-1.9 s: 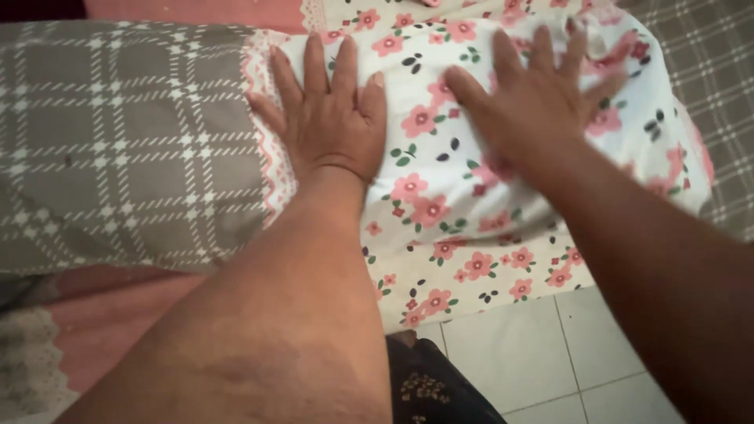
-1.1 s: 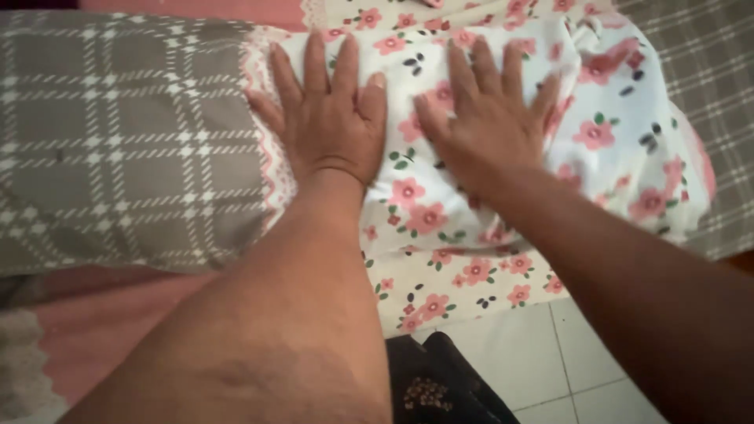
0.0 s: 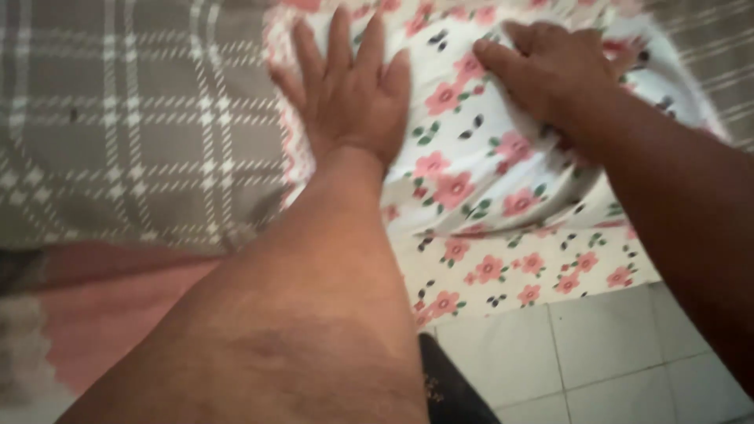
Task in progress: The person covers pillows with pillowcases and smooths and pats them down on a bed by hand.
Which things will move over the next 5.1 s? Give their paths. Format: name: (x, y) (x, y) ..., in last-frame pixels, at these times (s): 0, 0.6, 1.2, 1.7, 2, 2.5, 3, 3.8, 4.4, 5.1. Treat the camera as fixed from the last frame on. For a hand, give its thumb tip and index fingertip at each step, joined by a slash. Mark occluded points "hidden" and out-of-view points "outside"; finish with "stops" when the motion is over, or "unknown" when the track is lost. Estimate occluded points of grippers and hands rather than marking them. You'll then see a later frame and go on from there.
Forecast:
left hand: (400, 64)/(372, 20) (386, 45)/outside (389, 39)/outside (337, 109)/(296, 34) (325, 105)/(299, 37) (310, 98)/(302, 39) (258, 129)/(253, 66) (247, 131)/(224, 56) (241, 119)/(221, 50) (190, 105)/(157, 24)
right hand: (494, 53)/(517, 43) (412, 38)/outside (406, 33)/outside (354, 61)/(391, 4) (324, 72)/(358, 18) (317, 69)/(359, 12) (314, 94)/(336, 34) (248, 97)/(289, 34) (235, 85)/(269, 27) (212, 84)/(260, 18)

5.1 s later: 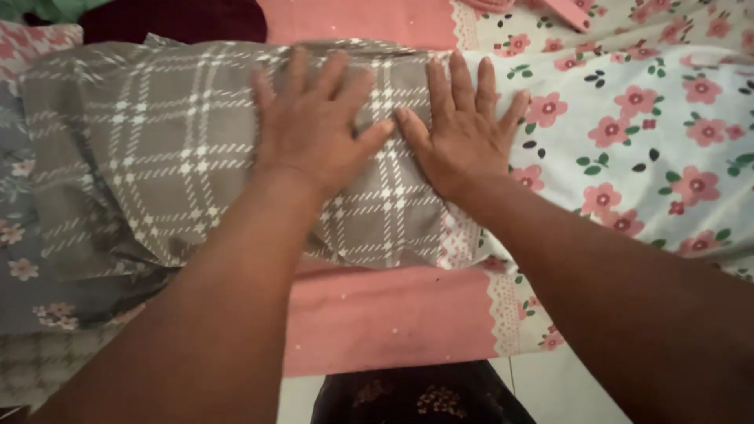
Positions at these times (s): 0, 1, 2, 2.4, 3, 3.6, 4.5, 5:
long bolster pillow in grey plaid and pink floral case: (450, 159) (450, 159) (450, 159) (450, 159) (450, 159) (450, 159) (450, 159) (529, 148)
left hand: (386, 131)/(365, 70) (354, 135)/(325, 74) (348, 124)/(305, 62) (346, 123)/(306, 61) (344, 121)/(305, 63) (333, 99)/(298, 49) (252, 87)/(201, 45) unknown
right hand: (401, 114)/(436, 63) (360, 115)/(388, 60) (354, 116)/(381, 66) (355, 116)/(383, 65) (360, 113)/(386, 62) (380, 115)/(406, 63) (304, 145)/(344, 64) (480, 57)/(522, 60)

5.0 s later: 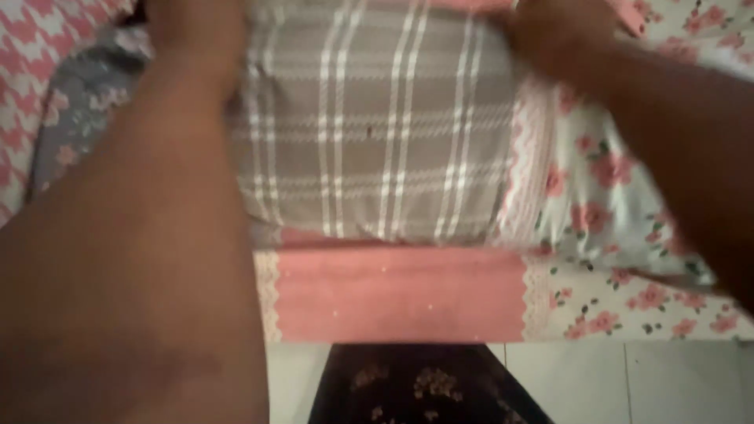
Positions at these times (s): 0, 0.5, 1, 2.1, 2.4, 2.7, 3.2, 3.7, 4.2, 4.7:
long bolster pillow in grey plaid and pink floral case: (521, 132) (547, 72) (481, 180) (466, 192) (487, 178) (554, 121) (525, 137) (437, 163) (446, 171) (460, 166)
right hand: (472, 26)/(517, 37) (474, 22)/outside (373, 104)/(414, 77) (412, 126)/(440, 81) (463, 87)/(494, 78) (553, 18)/(600, 26) (464, 43)/(499, 45) (355, 89)/(397, 42) (338, 118)/(382, 66) (317, 139)/(372, 70)

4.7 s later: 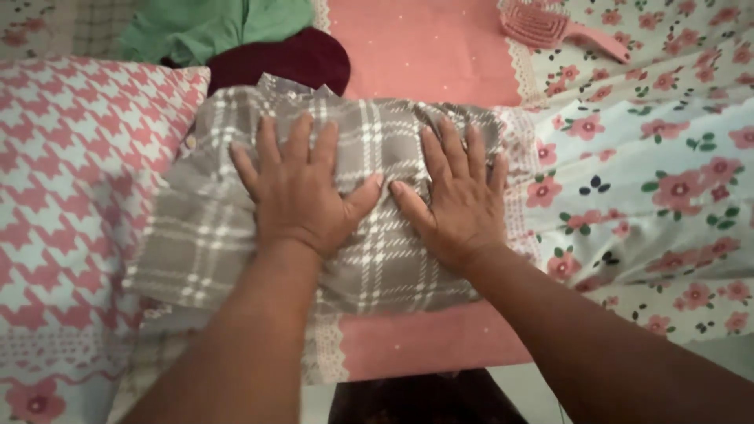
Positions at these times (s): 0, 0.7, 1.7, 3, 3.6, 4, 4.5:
long bolster pillow in grey plaid and pink floral case: (512, 198) (512, 198) (512, 198) (531, 194) (558, 155) (532, 182) (562, 112)
left hand: (375, 177)/(330, 124) (364, 171)/(331, 120) (367, 172)/(325, 120) (335, 130)/(300, 122) (334, 43)/(312, 82) (337, 139)/(269, 114) outside
right hand: (396, 188)/(431, 129) (385, 169)/(410, 118) (386, 170)/(431, 119) (440, 144)/(466, 118) (479, 50)/(502, 59) (389, 139)/(406, 99) outside

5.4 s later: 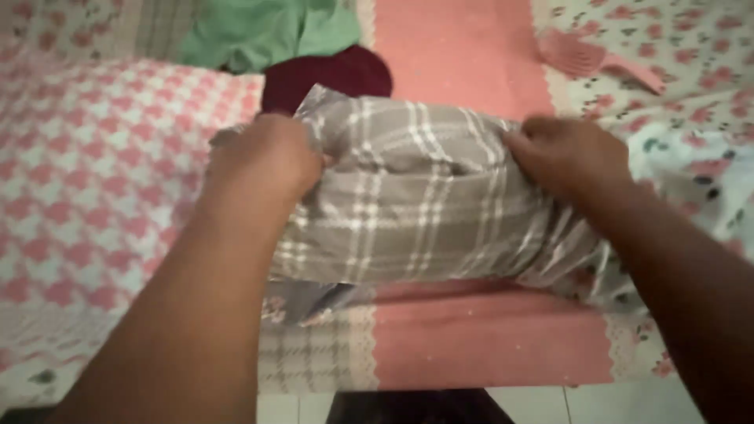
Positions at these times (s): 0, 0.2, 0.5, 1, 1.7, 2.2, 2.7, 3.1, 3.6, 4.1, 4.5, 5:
long bolster pillow in grey plaid and pink floral case: (589, 206) (567, 191) (564, 179) (659, 149) (588, 179) (587, 172) (572, 177) stops
left hand: (314, 120)/(286, 80) (396, 130)/(368, 71) (411, 142)/(366, 72) (375, 4)/(348, 17) (413, 116)/(346, 97) (400, 120)/(343, 83) (365, 101)/(350, 100) (397, 150)/(360, 105) (404, 156)/(364, 103) (389, 147)/(360, 103) (386, 143)/(358, 103) (381, 141)/(362, 99)
right hand: (519, 115)/(522, 102) (449, 128)/(462, 84) (427, 143)/(459, 91) (507, 96)/(547, 98) (441, 120)/(441, 84) (421, 126)/(440, 94) (430, 136)/(456, 93) (431, 147)/(453, 117) (409, 169)/(437, 119) (406, 164)/(432, 116) (402, 160)/(427, 115) (392, 154)/(419, 110)

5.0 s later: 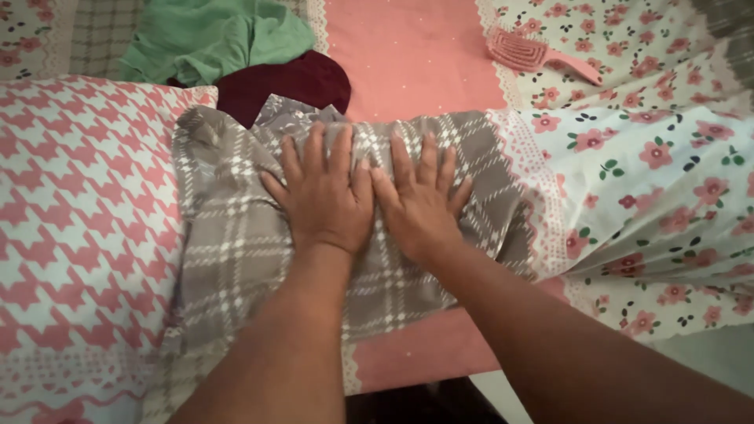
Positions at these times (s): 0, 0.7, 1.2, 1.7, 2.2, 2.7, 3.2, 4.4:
left hand: (363, 166)/(344, 128) (355, 160)/(334, 127) (346, 160)/(331, 114) (214, 177)/(186, 139) (210, 176)/(186, 142) (93, 166)/(69, 133) outside outside
right hand: (374, 178)/(396, 136) (371, 161)/(388, 132) (342, 171)/(378, 121) (338, 155)/(379, 97) (292, 168)/(328, 109) (186, 214)/(174, 158) (27, 181)/(71, 128) (38, 189)/(107, 134)

